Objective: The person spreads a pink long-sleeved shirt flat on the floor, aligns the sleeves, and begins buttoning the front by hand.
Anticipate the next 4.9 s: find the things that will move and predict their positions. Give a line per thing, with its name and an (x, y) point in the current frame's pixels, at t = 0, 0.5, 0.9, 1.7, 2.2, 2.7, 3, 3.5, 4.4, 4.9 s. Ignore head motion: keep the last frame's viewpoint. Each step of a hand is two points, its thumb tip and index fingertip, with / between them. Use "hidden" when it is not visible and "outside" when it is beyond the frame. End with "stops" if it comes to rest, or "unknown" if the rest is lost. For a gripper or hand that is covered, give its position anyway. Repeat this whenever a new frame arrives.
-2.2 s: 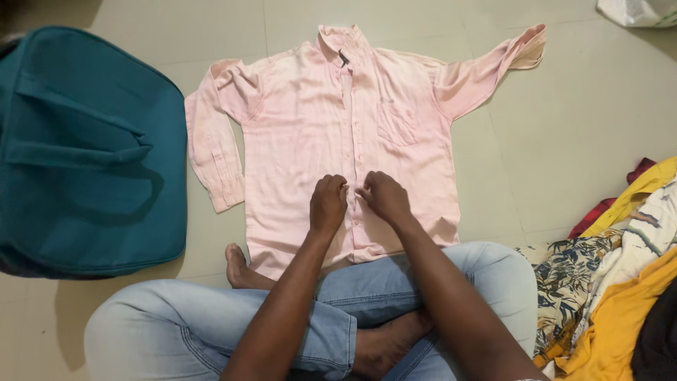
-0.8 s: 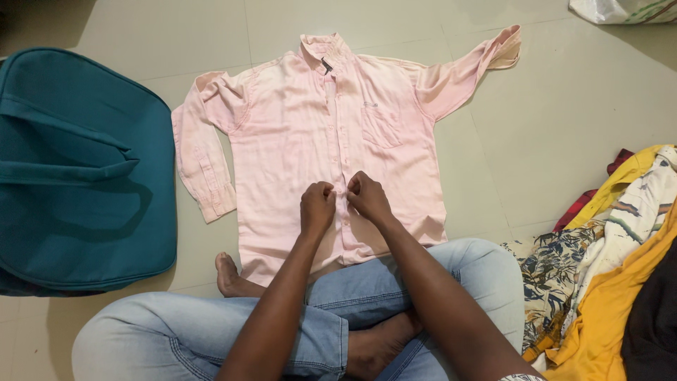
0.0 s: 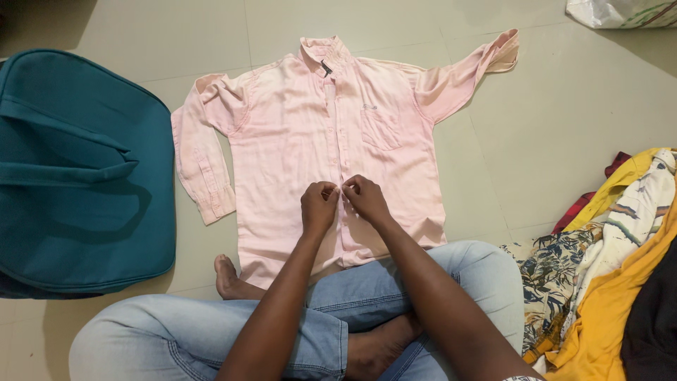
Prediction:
right hand: (346, 189)/(349, 187) (342, 193)/(342, 195) (340, 193)/(338, 195) (350, 198)/(350, 191) (358, 191)/(352, 186) (363, 193)/(362, 195) (359, 194)/(358, 191) (356, 195)/(353, 195) (349, 191)/(351, 195) (347, 188)/(347, 192)

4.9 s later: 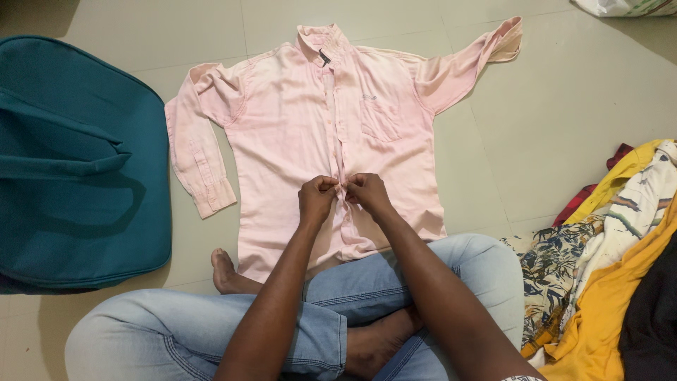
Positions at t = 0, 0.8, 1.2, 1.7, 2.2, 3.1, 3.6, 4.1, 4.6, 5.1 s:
left hand: (338, 187)/(336, 182) (337, 186)/(335, 184) (336, 186)/(333, 184) (334, 182)/(333, 183) (336, 182)/(334, 184) (334, 183)/(331, 182) (332, 187)/(329, 178) (348, 221)/(326, 188) (320, 220)/(288, 186) (312, 209)/(281, 177)
right hand: (345, 183)/(345, 187) (345, 182)/(343, 185) (348, 182)/(344, 184) (344, 187)/(343, 186) (341, 189)/(343, 188) (340, 188)/(343, 186) (342, 191)/(342, 183) (376, 248)/(374, 189) (387, 238)/(398, 178) (380, 190)/(396, 152)

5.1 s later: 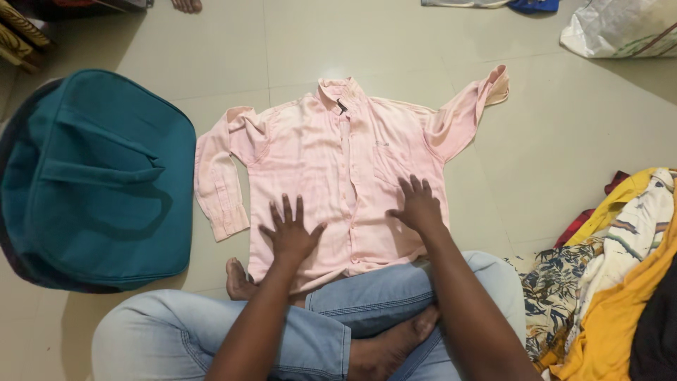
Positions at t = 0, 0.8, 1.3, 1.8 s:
left hand: (325, 226)/(298, 197) (338, 148)/(335, 144) (343, 118)/(337, 119) (349, 108)/(349, 109)
right hand: (388, 211)/(402, 176) (336, 271)/(339, 256) (337, 273)/(341, 259) (337, 274)/(339, 261)

